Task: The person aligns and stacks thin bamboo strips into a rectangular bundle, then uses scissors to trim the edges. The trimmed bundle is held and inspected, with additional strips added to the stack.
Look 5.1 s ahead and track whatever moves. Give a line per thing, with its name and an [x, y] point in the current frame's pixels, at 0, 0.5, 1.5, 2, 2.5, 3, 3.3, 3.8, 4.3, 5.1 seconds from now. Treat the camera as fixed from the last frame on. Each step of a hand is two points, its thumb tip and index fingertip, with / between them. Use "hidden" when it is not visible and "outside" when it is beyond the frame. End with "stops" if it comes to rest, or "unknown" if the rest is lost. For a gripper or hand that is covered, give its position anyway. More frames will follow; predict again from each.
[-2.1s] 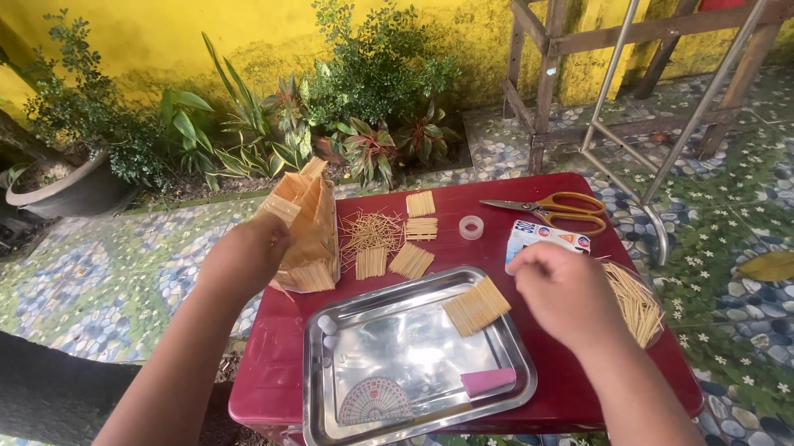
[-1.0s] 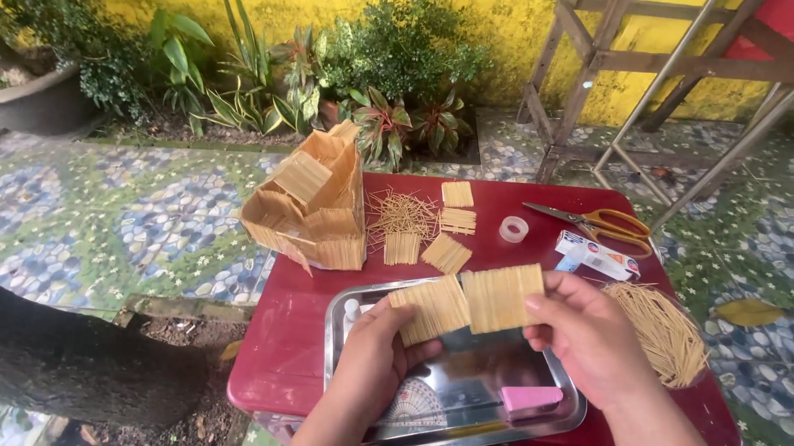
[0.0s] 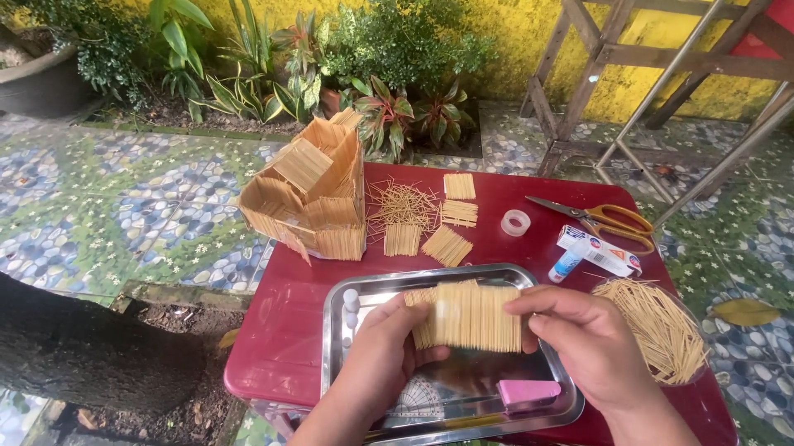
rectangular bamboo strip panel: [440, 315] [461, 318] [460, 317] [456, 312] [461, 318] stops
left hand: [427, 305]/[434, 305] [449, 319]/[460, 308] [445, 331]/[457, 308] [431, 327]/[451, 303] [441, 329]/[457, 310] [457, 327]/[463, 312] [452, 325]/[461, 306] [449, 324]/[456, 321] [455, 326]/[461, 311] [456, 326]/[461, 304]
right hand: [534, 325]/[510, 310] [505, 310]/[503, 286] [516, 302]/[510, 286] [533, 300]/[521, 286] [509, 309]/[500, 292] [504, 309]/[502, 271] [503, 311]/[497, 295] [498, 317]/[496, 293] [496, 321]/[494, 294] [497, 319]/[491, 303]

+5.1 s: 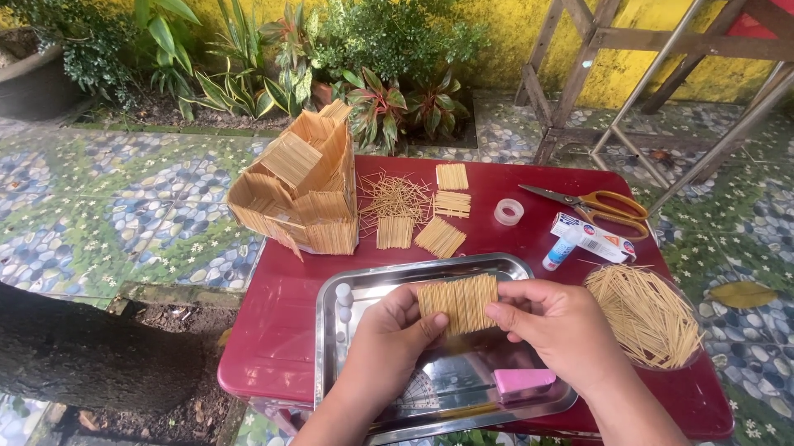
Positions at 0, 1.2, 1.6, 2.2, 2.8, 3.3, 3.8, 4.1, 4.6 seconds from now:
rectangular bamboo strip panel: [458, 305] [458, 305] [462, 298] [459, 301] [454, 324] [457, 319] stops
rectangular bamboo strip panel: [455, 305] [457, 305] [460, 299] [459, 301] [453, 325] [456, 320] stops
left hand: [447, 318]/[453, 296] [438, 311]/[447, 303] [431, 310]/[444, 293] [435, 306]/[418, 278] [426, 331]/[435, 325] [428, 330]/[435, 325] [433, 327]/[435, 325] [434, 329]/[426, 332] [440, 325]/[436, 328]
right hand: [488, 310]/[483, 293] [489, 306]/[487, 306] [495, 305]/[482, 298] [483, 313]/[488, 274] [478, 330]/[470, 327] [477, 328]/[470, 324] [475, 327]/[469, 324] [475, 327]/[482, 340] [469, 323]/[459, 316]

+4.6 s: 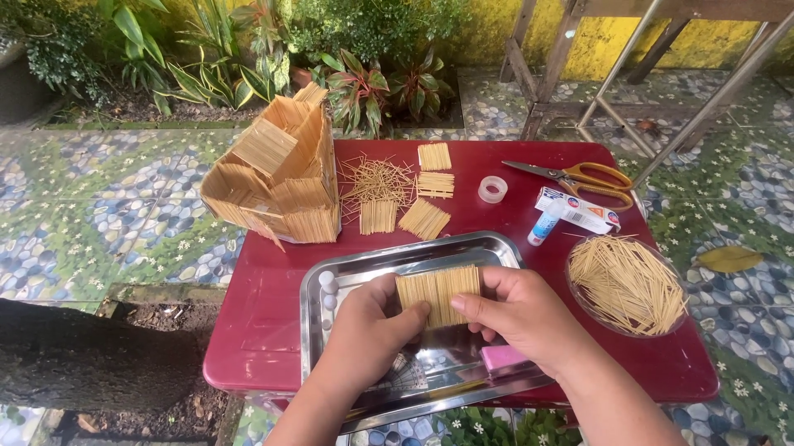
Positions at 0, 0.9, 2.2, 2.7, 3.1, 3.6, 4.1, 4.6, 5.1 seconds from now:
rectangular bamboo strip panel: [439, 296] [436, 299] [431, 287] [430, 281] [425, 280] [391, 259] [378, 261] [382, 262] [406, 273]
rectangular bamboo strip panel: [439, 296] [436, 299] [431, 287] [430, 281] [425, 280] [391, 259] [378, 261] [382, 262] [406, 273]
left hand: [425, 306]/[421, 309] [440, 303]/[438, 300] [433, 294]/[400, 252] [430, 299]/[426, 266] [430, 301]/[426, 262] [413, 286]/[388, 238] [396, 280]/[377, 239] [401, 283]/[381, 239] [421, 300]/[409, 247]
right hand: [454, 303]/[444, 296] [449, 305]/[439, 297] [440, 304]/[434, 304] [440, 299]/[442, 310] [434, 300]/[433, 311] [484, 280]/[463, 275] [462, 295]/[448, 293] [575, 237]/[551, 231] [592, 198]/[589, 176]

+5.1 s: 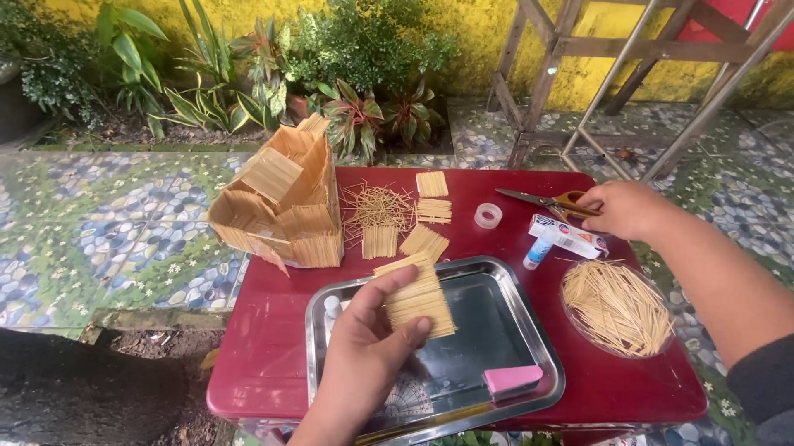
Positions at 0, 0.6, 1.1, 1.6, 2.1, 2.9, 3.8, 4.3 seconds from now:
rectangular bamboo strip panel: [414, 297] [417, 300] [398, 282] [368, 255] [379, 260] [385, 263] [380, 264] [375, 262]
rectangular bamboo strip panel: [414, 297] [417, 300] [398, 282] [368, 255] [379, 260] [385, 263] [380, 264] [375, 262]
yellow-handled scissors: [557, 204] [628, 155] [530, 314] [449, 329] [447, 332] [446, 333] stops
left hand: [431, 324]/[417, 272] [431, 325]/[422, 275] [413, 310]/[397, 258] [389, 285]/[362, 231] [401, 290]/[375, 235] [406, 294]/[383, 240] [403, 293]/[379, 241] [396, 290]/[373, 239]
right hand: [582, 224]/[578, 204] [629, 198]/[631, 181] [495, 359]/[497, 349] [439, 360]/[429, 358] [439, 366]/[430, 365] [436, 365]/[431, 365] [444, 363]/[451, 374] [442, 363]/[456, 382]

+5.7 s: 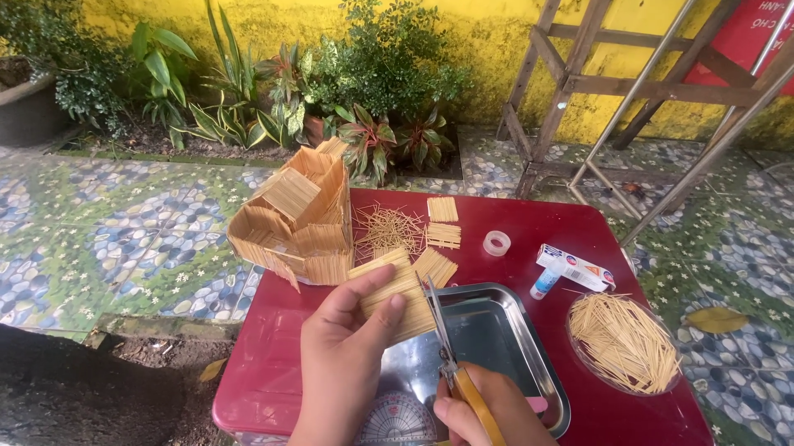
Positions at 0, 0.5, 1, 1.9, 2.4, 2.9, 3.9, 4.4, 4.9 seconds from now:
rectangular bamboo strip panel: [395, 297] [410, 310] [410, 314] [411, 313] [420, 323] [425, 332] [418, 327] stops
rectangular bamboo strip panel: [395, 297] [410, 310] [410, 314] [411, 313] [420, 323] [425, 332] [418, 327] stops
yellow-handled scissors: [450, 368] [457, 365] [459, 365] [457, 365] [463, 363] [465, 361] [460, 365] stops
left hand: [401, 301]/[391, 272] [419, 312]/[411, 285] [418, 315]/[412, 287] [418, 314]/[412, 286] [428, 319]/[420, 290] [428, 320]/[425, 297] [416, 312]/[414, 290] stops
right hand: [439, 399]/[440, 412] [442, 395]/[444, 399] [446, 393]/[456, 405] [440, 392]/[458, 411] [439, 395]/[440, 408] [442, 389]/[429, 389] [439, 395]/[443, 406] [444, 390]/[460, 408] [439, 384]/[457, 413]

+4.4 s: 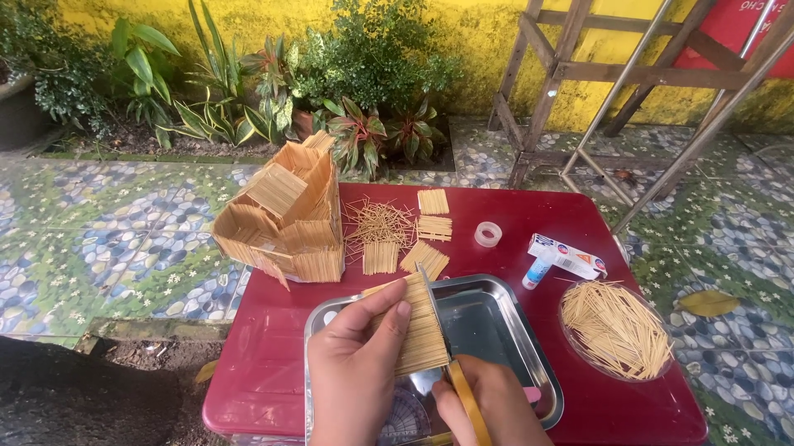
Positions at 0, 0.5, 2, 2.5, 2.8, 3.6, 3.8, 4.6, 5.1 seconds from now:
rectangular bamboo strip panel: [407, 323] [404, 323] [408, 325] [406, 324] [412, 323] [426, 336] [426, 336] [435, 322] [433, 324]
rectangular bamboo strip panel: [407, 323] [404, 323] [408, 325] [406, 324] [412, 323] [426, 336] [426, 336] [435, 322] [433, 324]
yellow-handled scissors: [452, 361] [449, 361] [470, 337] [488, 320] [481, 326] [574, 329] [574, 325] [569, 332] [569, 332]
left hand: [406, 309]/[402, 288] [404, 306]/[400, 286] [408, 311]/[410, 292] [412, 309]/[402, 280] [409, 308]/[403, 283] [423, 320]/[420, 314] [422, 320]/[421, 313] [426, 324]/[420, 301] [425, 322]/[426, 298]
right hand: [437, 385]/[453, 403] [432, 379]/[451, 407] [445, 358]/[449, 379] [453, 360]/[450, 345] [441, 365]/[443, 344] [589, 354]/[612, 380] [586, 350]/[600, 374] [469, 343]/[471, 311] [467, 342]/[468, 320]

